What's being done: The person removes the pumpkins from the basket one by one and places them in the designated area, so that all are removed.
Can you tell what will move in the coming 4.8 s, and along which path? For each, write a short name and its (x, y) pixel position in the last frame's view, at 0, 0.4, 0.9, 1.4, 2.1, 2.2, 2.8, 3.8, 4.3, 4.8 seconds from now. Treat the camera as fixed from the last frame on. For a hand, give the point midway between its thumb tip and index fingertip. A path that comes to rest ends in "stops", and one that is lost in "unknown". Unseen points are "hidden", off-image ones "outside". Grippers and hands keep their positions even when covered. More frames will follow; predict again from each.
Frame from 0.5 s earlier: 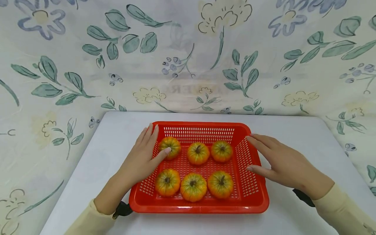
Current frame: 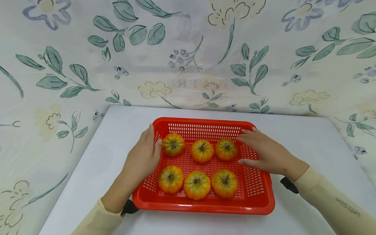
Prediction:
small orange-green pumpkin: (226, 149) (226, 149) (226, 150) (225, 149) (225, 152) (225, 153) (226, 153) (224, 146) (231, 147) (249, 144)
right hand: (227, 150) (219, 151) (217, 151) (218, 151) (217, 152) (218, 153) (219, 155) (217, 147) (223, 149) (240, 146)

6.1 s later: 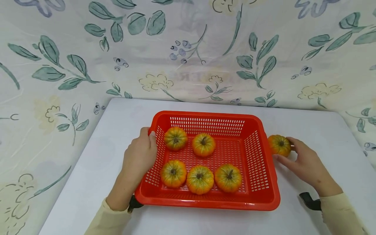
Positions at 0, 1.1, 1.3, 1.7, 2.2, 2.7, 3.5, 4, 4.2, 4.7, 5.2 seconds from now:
small orange-green pumpkin: (279, 146) (275, 150) (274, 150) (274, 150) (270, 148) stops
right hand: (268, 147) (265, 150) (265, 151) (265, 152) (272, 145) (251, 148) (217, 171) (216, 175) (217, 176) (218, 175) (220, 172)

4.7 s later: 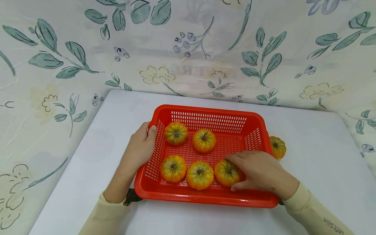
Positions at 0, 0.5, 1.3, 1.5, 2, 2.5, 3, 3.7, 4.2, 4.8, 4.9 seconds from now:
small orange-green pumpkin: (227, 172) (228, 169) (227, 165) (226, 164) (226, 160) (234, 158) (254, 158) (282, 156) (303, 150) (309, 147) (309, 146)
right hand: (218, 172) (219, 169) (218, 164) (217, 164) (218, 160) (224, 157) (244, 159) (271, 156) (291, 149) (300, 147) (299, 146)

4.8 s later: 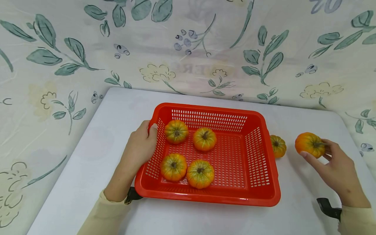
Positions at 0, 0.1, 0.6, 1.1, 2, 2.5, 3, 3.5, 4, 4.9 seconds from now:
small orange-green pumpkin: (310, 146) (309, 145) (303, 144) (299, 145) (296, 146) stops
right hand: (300, 146) (299, 145) (293, 145) (290, 146) (287, 147) (287, 147) (291, 152) (286, 163) (273, 164) (216, 165)

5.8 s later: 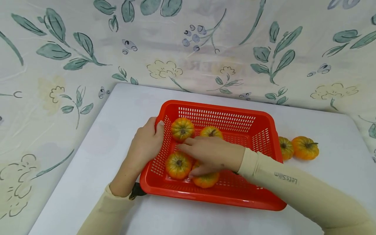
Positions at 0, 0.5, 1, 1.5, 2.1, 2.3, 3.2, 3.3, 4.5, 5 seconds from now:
small orange-green pumpkin: (179, 165) (179, 166) (178, 165) (178, 161) (181, 148) (182, 145) (200, 128) (202, 127) (249, 153) (268, 158)
right hand: (173, 162) (170, 165) (170, 163) (170, 158) (174, 146) (176, 144) (193, 128) (194, 127) (240, 153) (258, 157)

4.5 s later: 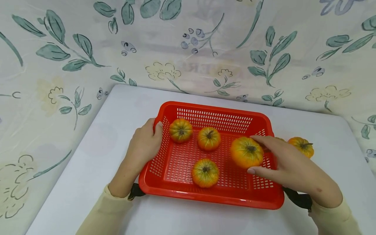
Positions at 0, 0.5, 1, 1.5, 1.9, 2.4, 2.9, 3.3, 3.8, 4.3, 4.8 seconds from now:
small orange-green pumpkin: (247, 153) (265, 158) (280, 160) (290, 159) (294, 160) (289, 170) (285, 174) stops
right hand: (238, 153) (256, 157) (270, 160) (278, 159) (284, 162) (277, 168) (273, 172) (271, 173) (271, 174) (271, 173) (274, 170)

